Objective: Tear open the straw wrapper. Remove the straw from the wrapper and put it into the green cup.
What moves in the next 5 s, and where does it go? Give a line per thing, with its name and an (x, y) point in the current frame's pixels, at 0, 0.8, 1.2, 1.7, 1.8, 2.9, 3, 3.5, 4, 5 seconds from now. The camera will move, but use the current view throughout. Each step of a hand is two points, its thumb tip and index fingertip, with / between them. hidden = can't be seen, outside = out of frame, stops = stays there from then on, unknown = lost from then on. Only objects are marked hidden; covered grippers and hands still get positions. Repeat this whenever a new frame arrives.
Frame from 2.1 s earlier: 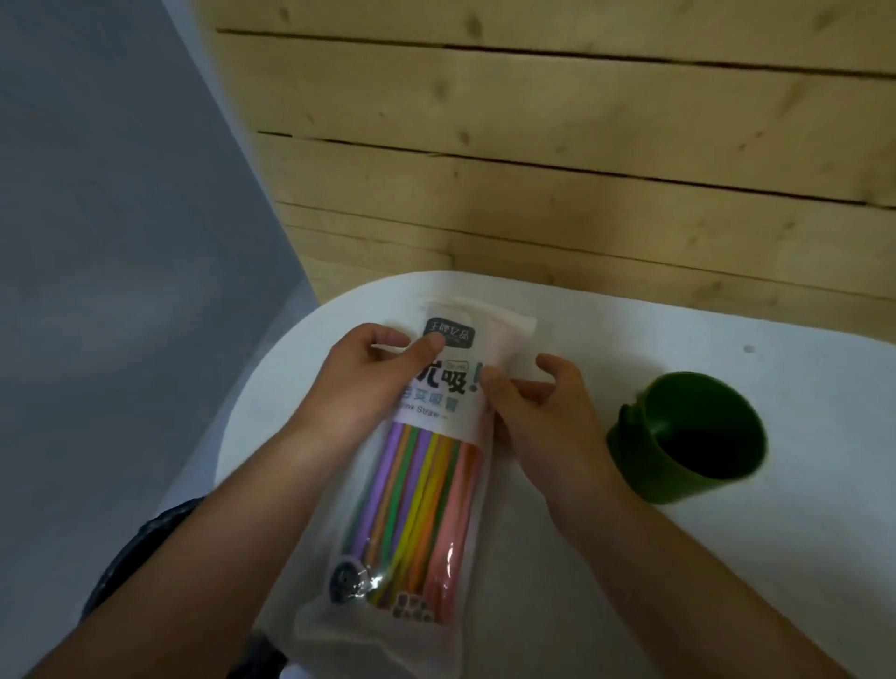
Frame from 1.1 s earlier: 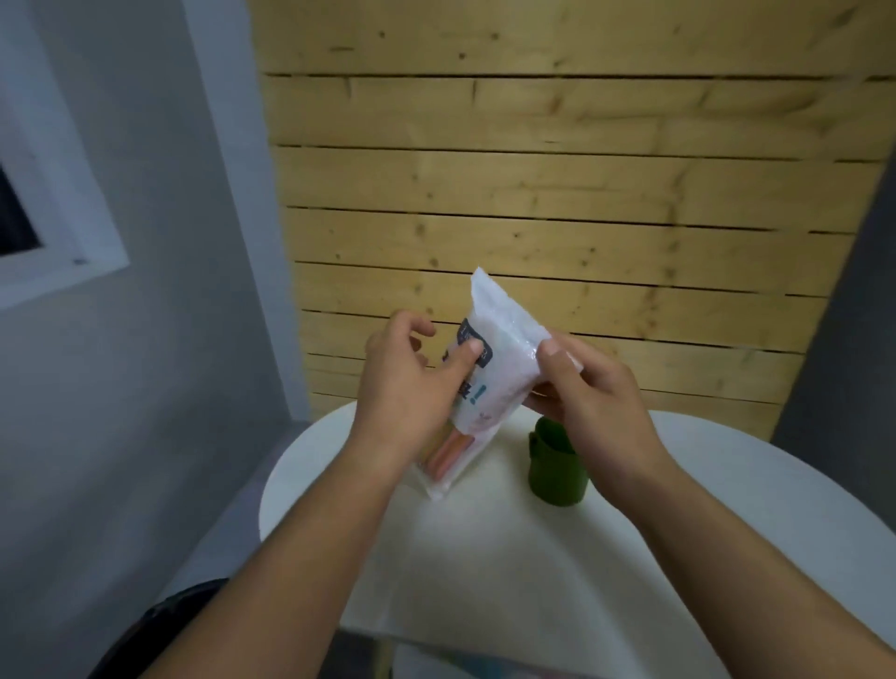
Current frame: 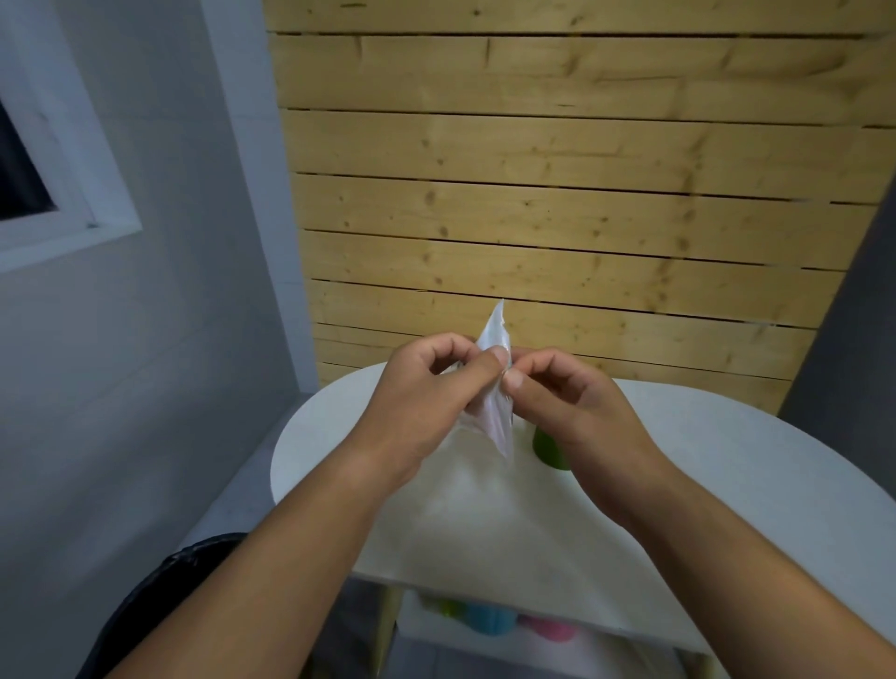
white plastic straw package: (490, 385) (490, 392) (494, 398) (504, 394) (506, 396) (441, 362) (441, 346) (447, 292) (431, 339) (375, 369)
left hand: (502, 351)/(488, 381) (503, 358)/(497, 380) (496, 374)/(501, 387) (492, 366)/(495, 382) (498, 368)/(501, 380) (453, 322)/(481, 332) (467, 307)/(486, 319) (512, 307)/(492, 286) (520, 359)/(508, 332) (449, 353)/(439, 342)
right hand: (506, 378)/(504, 388) (501, 377)/(491, 391) (500, 379)/(494, 407) (526, 367)/(534, 356) (513, 366)/(515, 322) (582, 369)/(541, 371) (597, 362)/(542, 368) (576, 385)/(526, 371) (582, 383)/(550, 384) (590, 374)/(586, 366)

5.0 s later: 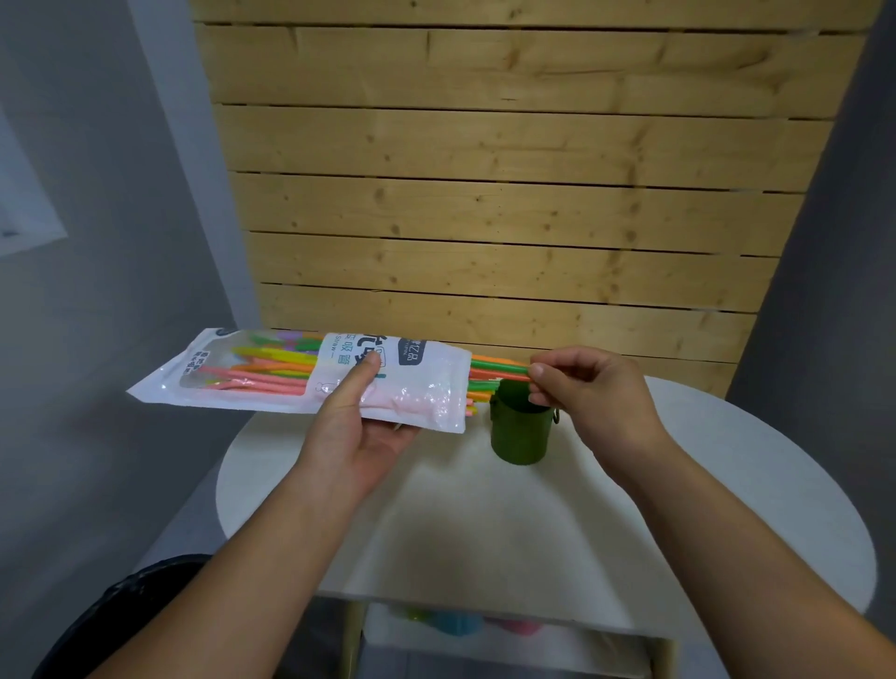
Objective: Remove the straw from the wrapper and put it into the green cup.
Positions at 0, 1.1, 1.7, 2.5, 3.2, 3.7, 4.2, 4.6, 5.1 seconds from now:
white plastic straw package: (315, 375) (319, 397) (316, 401) (344, 396) (353, 387) (346, 388) (328, 391) (333, 398) (317, 404)
bunch of green, orange and red straws: (483, 368) (523, 326) (640, 325) (580, 367) stops
bunch of purple, green and orange straws: hidden hidden hidden hidden hidden (505, 389) (490, 370) (491, 367) (544, 352)
left hand: (392, 355)/(384, 344) (371, 358)/(376, 356) (379, 365)/(378, 361) (411, 374)/(402, 364) (424, 370)/(413, 358) (415, 371)/(406, 361) (399, 366)/(393, 356) (401, 371)/(395, 360) (386, 371)/(383, 365)
right hand: (535, 369)/(531, 361) (579, 289)/(557, 309) (709, 286)/(687, 305) (585, 343)/(587, 352) (516, 379)/(510, 374) (518, 386)/(512, 388) (503, 366)/(488, 398) (527, 358)/(514, 373) (585, 331)/(567, 343)

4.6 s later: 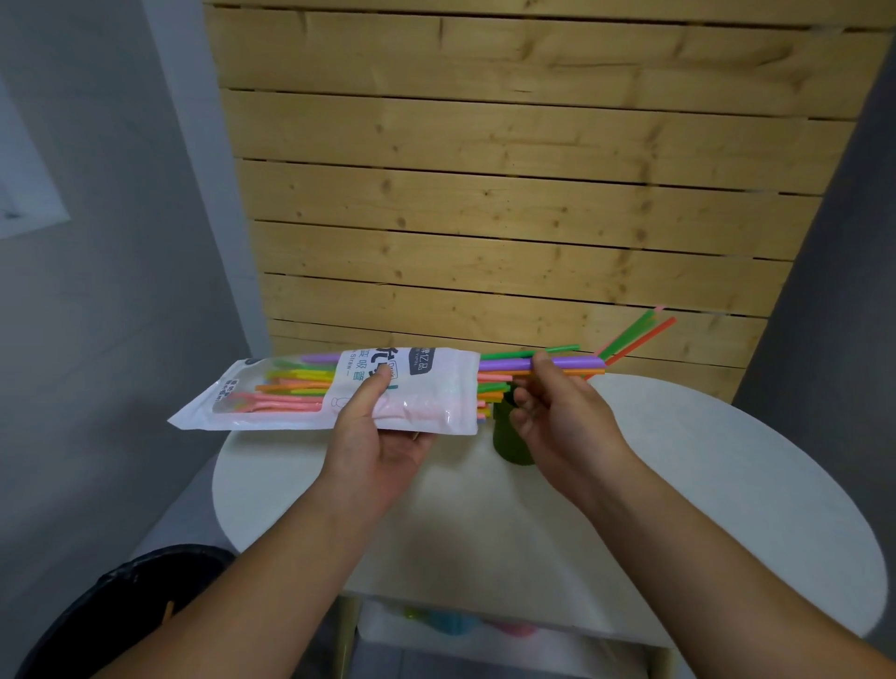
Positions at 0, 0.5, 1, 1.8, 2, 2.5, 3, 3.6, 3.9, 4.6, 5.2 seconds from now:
white plastic straw package: (333, 391) (317, 396) (317, 399) (335, 397) (338, 395) (343, 381) (330, 387) (323, 389) (321, 389) (321, 395) (298, 398)
bunch of purple, green and orange straws: (497, 363) (553, 349) (658, 350) (595, 365) (588, 373) (603, 365) stops
bunch of pink, orange and green straws: hidden hidden hidden hidden hidden (511, 402) (506, 387) (501, 377) (501, 377) (503, 366) (627, 349)
left hand: (403, 365)/(398, 354) (388, 365)/(385, 359) (389, 368)/(382, 361) (410, 377)/(399, 367) (412, 374)/(404, 363) (418, 370)/(411, 351) (408, 368)/(399, 354) (401, 369)/(391, 355) (397, 365)/(389, 350) (395, 371)/(383, 360) (372, 366)/(363, 358)
right hand: (533, 355)/(520, 370) (595, 329)/(576, 341) (700, 321)/(680, 336) (601, 333)/(595, 351) (575, 359)/(582, 368) (514, 389)/(508, 397) (538, 384)/(530, 381) (546, 372)/(533, 374) (555, 351)/(538, 369) (562, 341)/(527, 341) (694, 320)/(660, 333)

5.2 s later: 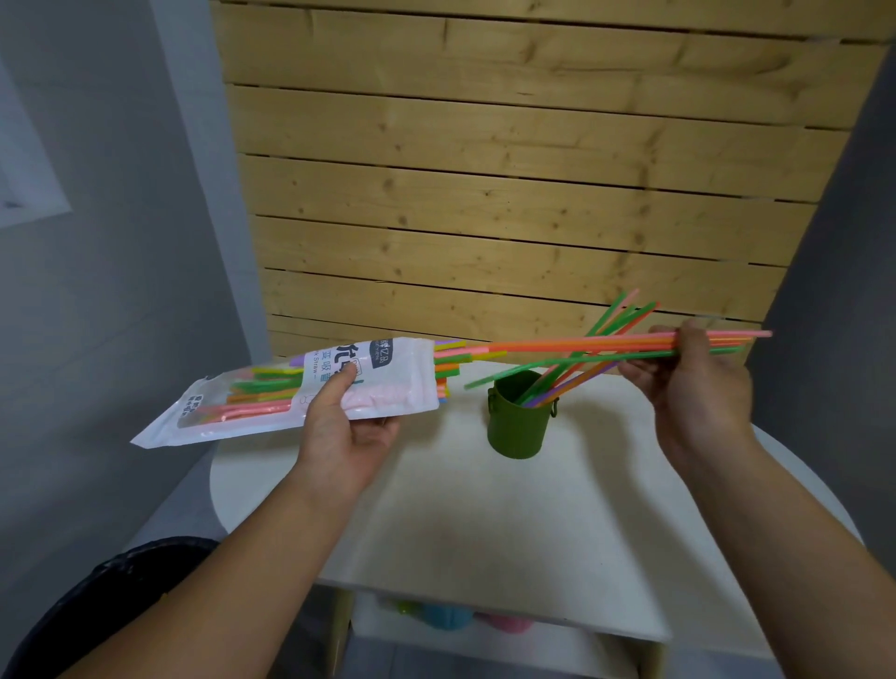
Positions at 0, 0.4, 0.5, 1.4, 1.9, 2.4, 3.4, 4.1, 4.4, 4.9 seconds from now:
white plastic straw package: (298, 391) (313, 393) (319, 393) (328, 387) (342, 386) (325, 385) (318, 400) (332, 400) stops
bunch of pink, orange and green straws: (623, 347) (664, 350) (668, 347) (599, 368) (599, 368) (599, 368) (599, 368) (599, 368) hidden hidden
bunch of yellow, purple and green straws: hidden hidden hidden hidden (511, 387) (507, 378) (593, 357) (651, 347) (604, 364) (586, 364)
pink straw: hidden hidden hidden hidden hidden hidden (604, 356) (647, 338) (614, 352) (614, 367)
left hand: (372, 361)/(363, 353) (387, 368)/(380, 357) (394, 371)/(387, 359) (404, 366)/(392, 349) (417, 372)/(409, 355) (401, 365)/(391, 350) (393, 376)/(387, 365) (409, 381)/(396, 369) (410, 384)/(397, 369) (414, 382)/(404, 366)
right hand: (689, 321)/(655, 333) (725, 316)/(685, 338) (711, 311)/(669, 338) (546, 365)/(526, 411) (525, 382)/(522, 376) (530, 376)/(503, 396) (623, 325)/(610, 338) (667, 299)/(646, 331) (603, 327)/(598, 346) (571, 358)/(584, 359)

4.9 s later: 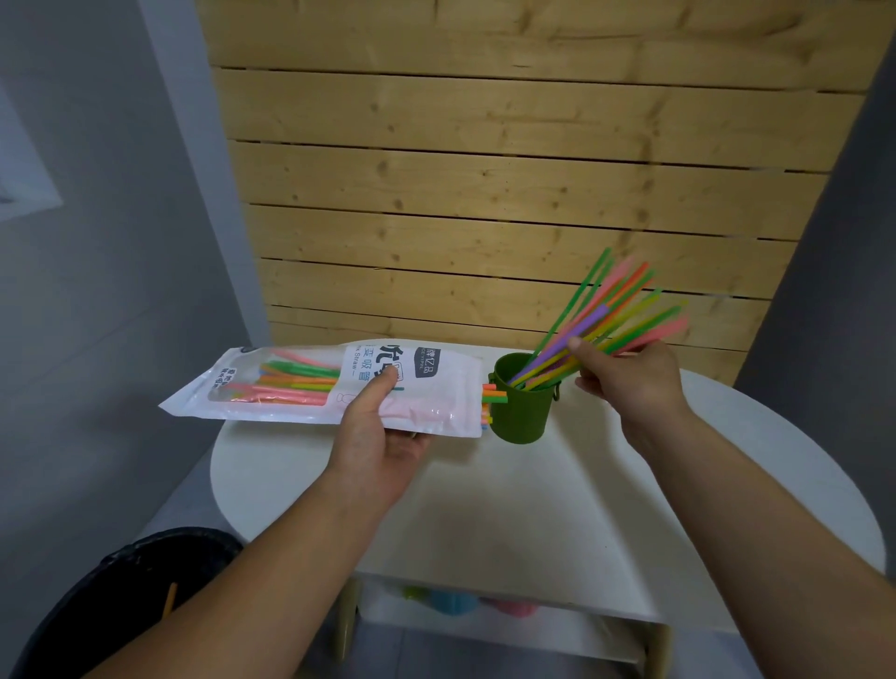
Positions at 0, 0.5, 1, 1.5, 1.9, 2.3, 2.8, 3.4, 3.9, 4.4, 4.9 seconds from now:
pink straw: (616, 347) (590, 390) (566, 387) (567, 391) (614, 406) (600, 397) (581, 364) stops
bunch of orange, green and yellow straws: hidden hidden hidden hidden hidden hidden hidden hidden (498, 404) (488, 376) (485, 369)
right hand: (572, 340)/(585, 340) (545, 360)/(555, 397) (543, 386)/(579, 380) (556, 387)/(560, 389) (596, 387)/(609, 406) (600, 379)/(597, 384) (564, 354)/(576, 368) (521, 371)/(513, 403) (495, 396)/(491, 392) (534, 364)/(529, 360) (515, 346)/(497, 346)

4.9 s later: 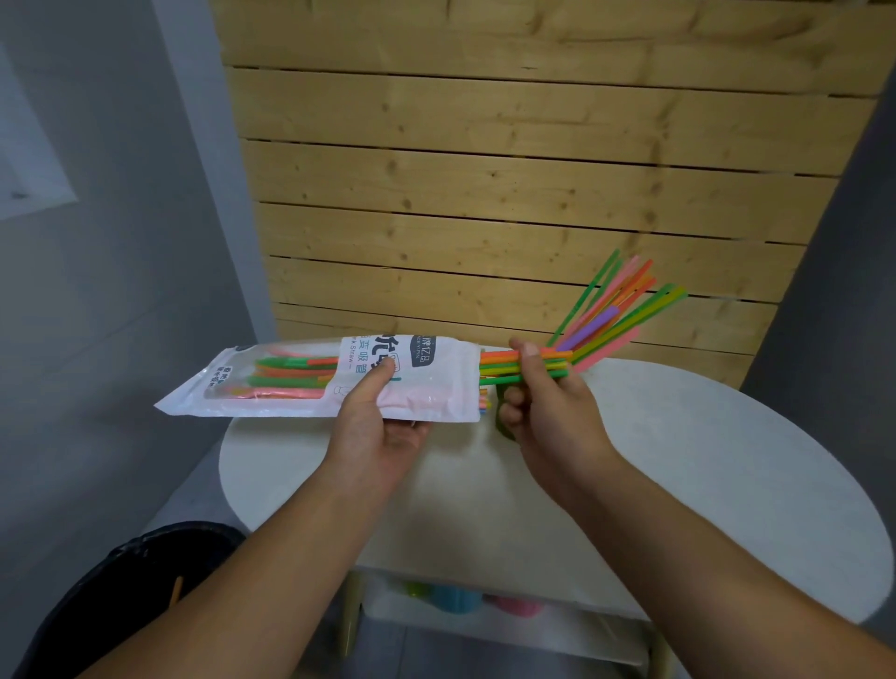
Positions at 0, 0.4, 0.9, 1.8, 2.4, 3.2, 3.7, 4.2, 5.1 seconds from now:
white plastic straw package: (332, 378) (324, 381) (319, 385) (345, 390) (346, 394) (366, 345) (350, 374) (335, 379) (317, 387)
bunch of orange, green and yellow straws: (494, 367) (495, 354) (543, 348) (655, 336) (597, 348) stops
bunch of green, pink and red straws: hidden hidden hidden hidden hidden hidden (511, 389) (497, 373) (604, 349)
left hand: (408, 358)/(401, 344) (398, 356)/(390, 345) (392, 362)/(383, 351) (420, 372)/(409, 359) (420, 378)/(409, 362) (444, 358)/(445, 341) (425, 368)/(418, 349) (411, 363)/(403, 348) (390, 364)/(383, 354)
right hand: (524, 345)/(506, 345) (566, 325)/(542, 331) (622, 312)/(600, 324) (728, 283)/(703, 317) (611, 306)/(611, 321) (541, 368)/(519, 397) (527, 388)/(518, 387) (516, 389)/(496, 404) (651, 327)/(626, 329)

